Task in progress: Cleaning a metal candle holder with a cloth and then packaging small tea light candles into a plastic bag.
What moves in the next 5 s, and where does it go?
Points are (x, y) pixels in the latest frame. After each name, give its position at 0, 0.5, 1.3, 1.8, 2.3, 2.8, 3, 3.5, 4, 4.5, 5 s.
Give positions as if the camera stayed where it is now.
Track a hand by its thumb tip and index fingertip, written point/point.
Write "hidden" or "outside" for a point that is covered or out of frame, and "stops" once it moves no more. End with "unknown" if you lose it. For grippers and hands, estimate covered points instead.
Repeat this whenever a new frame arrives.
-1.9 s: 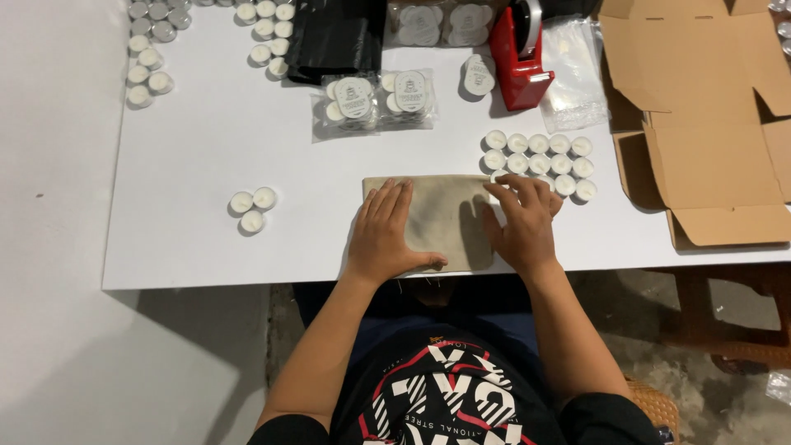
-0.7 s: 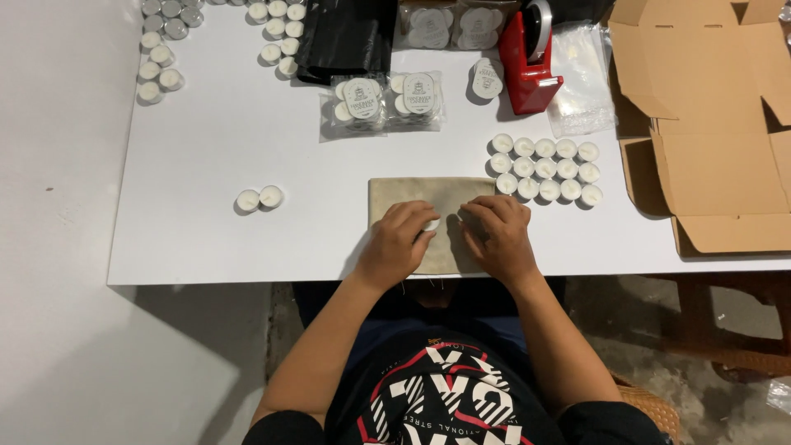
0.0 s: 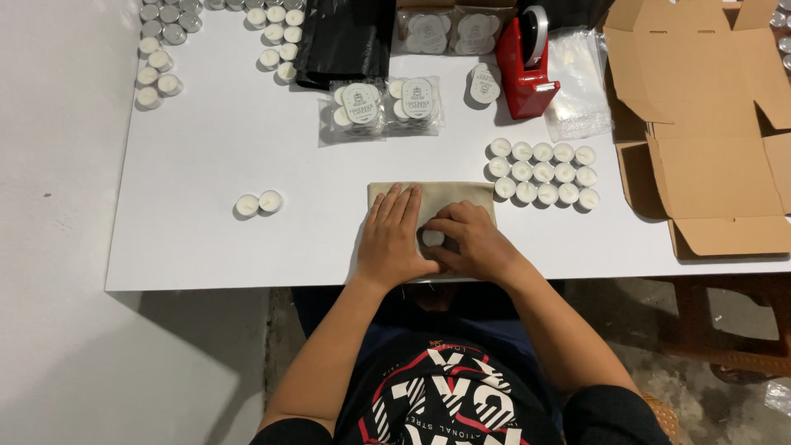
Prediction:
white tea light in metal cup: (433, 236) (436, 217) (439, 203) (429, 214) (427, 231) (443, 227) (442, 197) (429, 210) (430, 211) (435, 210) (431, 217)
left hand: (437, 264)/(419, 189) (445, 272)/(419, 188) (448, 273)/(417, 187) (440, 271)/(417, 186) (437, 263)/(416, 186) (442, 270)/(416, 186) (450, 275)/(417, 189) (438, 271)/(417, 185) (440, 272)/(418, 186) (439, 264)/(403, 191) (437, 263)/(402, 191)
right hand: (427, 250)/(426, 227) (435, 232)/(435, 206) (439, 216)/(437, 194) (425, 227)/(425, 205) (425, 245)/(422, 223) (437, 239)/(436, 216) (438, 207)/(439, 188) (426, 223)/(425, 200) (426, 221)/(424, 198) (435, 222)/(431, 199) (427, 226)/(431, 203)

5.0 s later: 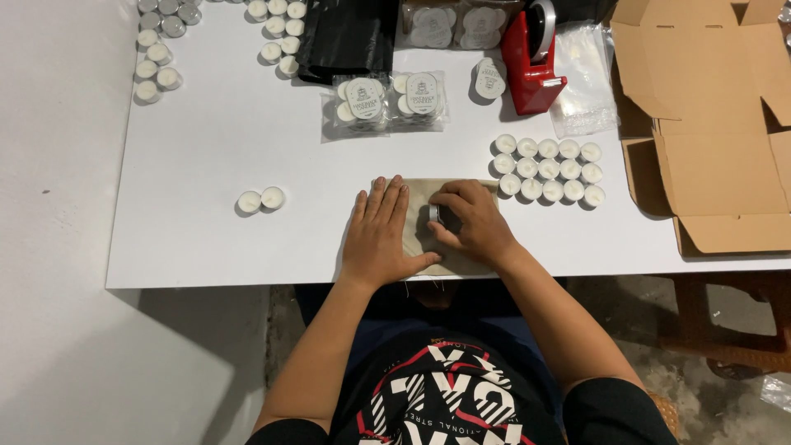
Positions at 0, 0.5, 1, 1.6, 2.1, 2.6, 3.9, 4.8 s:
right hand: (431, 223)/(434, 200) (428, 224)/(434, 202) (431, 214)/(432, 191) (427, 221)/(429, 191) (434, 209)/(432, 194) (428, 216)/(429, 191) (436, 206)/(432, 196) (422, 232)/(429, 213)

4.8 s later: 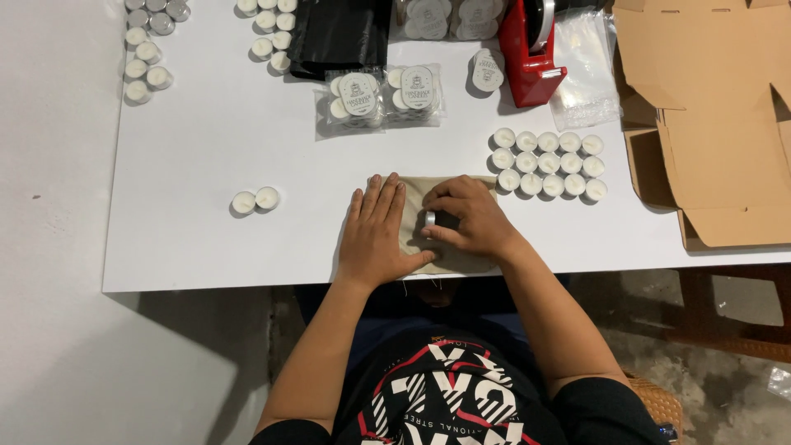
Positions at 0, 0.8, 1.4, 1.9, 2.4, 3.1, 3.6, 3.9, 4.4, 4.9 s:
white tea light in metal cup: (430, 219) (430, 211) (428, 210) (427, 227) (549, 161) stops
folded beige cloth: (433, 225) (433, 225) (433, 225) (433, 225) (433, 225) (428, 222) (354, 218) (345, 216) stops
left hand: (438, 257)/(403, 186) (439, 256)/(403, 186) (438, 257)/(402, 186) (435, 257)/(401, 186) (441, 259)/(403, 187) (390, 185)/(387, 184) (321, 187)/(310, 159) (303, 185)/(281, 169) (255, 149)/(225, 123) (334, 197)/(306, 146)
right hand: (420, 230)/(426, 211) (426, 221)/(423, 194) (425, 223)/(422, 191) (423, 238)/(421, 215) (542, 168)/(553, 151) (450, 252)/(455, 219) (447, 250)/(454, 219) stops

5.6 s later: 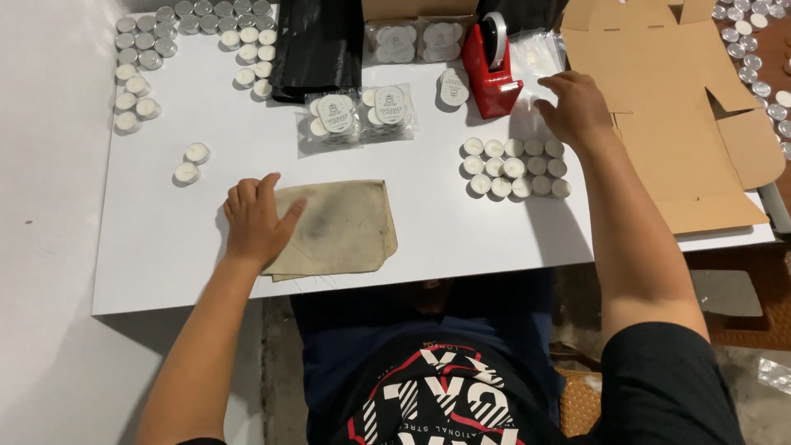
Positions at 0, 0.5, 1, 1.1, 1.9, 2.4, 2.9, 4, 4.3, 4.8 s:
white tea light in metal cup: (513, 167) (513, 167) (513, 167) (513, 167) (513, 167) (515, 162) (518, 179) (457, 212) (424, 183) (424, 183)
folded beige cloth: (326, 229) (311, 230) (290, 234) stops
small clear plastic bag: hidden (542, 88) (439, 245) (426, 233) (414, 209) (416, 207) (411, 213) (412, 201) (410, 200) (405, 197)
white tea light in metal cup: (480, 184) (480, 184) (480, 184) (480, 184) (480, 184) (480, 184) (480, 184) (480, 184) (480, 184) (471, 212)
left hand: (302, 204)/(276, 178) (261, 196)/(252, 191) (395, 276)/(367, 191) (403, 271)/(415, 207) (425, 227)/(427, 227) (413, 228)/(415, 229) (417, 234)/(411, 233) (428, 238)/(429, 241) (421, 236)/(426, 238) (427, 237)/(423, 223)
right hand: (536, 100)/(542, 80) (553, 84)/(545, 84) (467, 232)/(467, 230) (450, 226)/(453, 223) (430, 217)/(443, 225) (513, 175)/(514, 160) (505, 187)/(511, 166) (457, 235)/(454, 215) (472, 219)/(473, 202) (470, 223)/(470, 215)

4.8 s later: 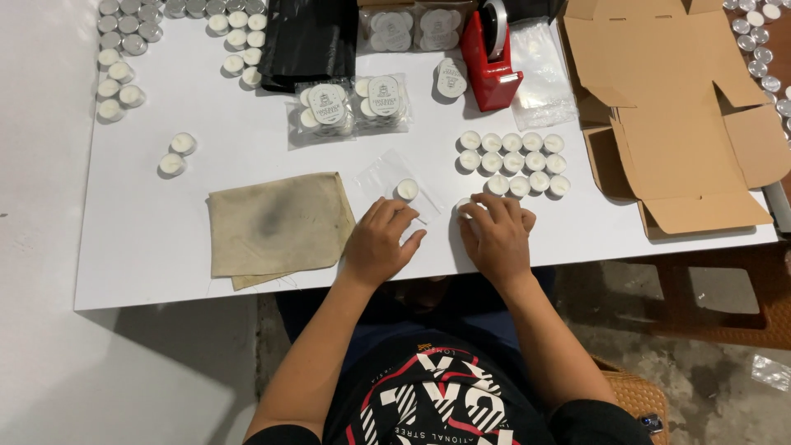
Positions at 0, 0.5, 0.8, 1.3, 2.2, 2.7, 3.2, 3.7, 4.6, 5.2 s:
white tea light in metal cup: (466, 206) (432, 228) (431, 222) (419, 217) (422, 213) (424, 204) (422, 191) stops
white tea light in metal cup: (497, 185) (497, 185) (497, 185) (497, 185) (497, 185) (497, 185) (497, 185) (479, 205) (422, 222) (383, 196)
left hand: (420, 232)/(416, 217) (418, 222)/(412, 221) (415, 218)/(409, 219) (415, 220)/(409, 221) (415, 218)/(407, 219) (421, 222)/(412, 222) (416, 223)/(411, 224) (414, 227)/(406, 221) (402, 229)/(408, 226) (403, 226)/(409, 227)
right hand: (465, 218)/(464, 210) (426, 233)/(431, 224) (426, 228)/(430, 219) (431, 232)/(434, 222) (411, 225)/(423, 209) (423, 225)/(431, 210) (441, 221)/(440, 216) (474, 214)/(477, 199) (419, 236)/(420, 226) (436, 236)/(426, 234)

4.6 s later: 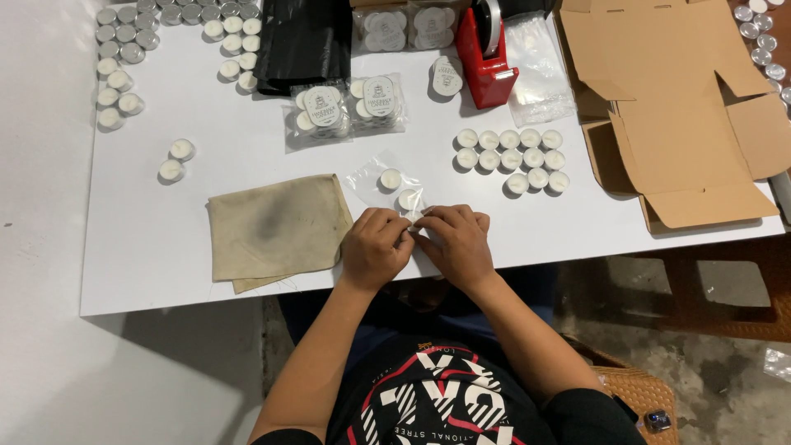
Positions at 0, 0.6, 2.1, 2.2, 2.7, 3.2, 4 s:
white tea light in metal cup: (419, 222) (378, 197) (378, 197) (378, 197) (372, 188) (375, 181) (376, 179)
white tea light in metal cup: (517, 183) (517, 183) (414, 216) (392, 201) (391, 197) stops
left hand: (401, 229)/(406, 227) (401, 227)/(407, 228) (404, 224)/(410, 225) (403, 223)/(409, 226) (404, 226)/(413, 230) (389, 230)/(401, 229) (384, 218)/(396, 220)
right hand: (417, 236)/(418, 226) (435, 236)/(425, 234) (429, 229)/(422, 204) (430, 227)/(421, 207) (424, 244)/(412, 206) (416, 250)/(413, 203) (422, 239)/(424, 220)

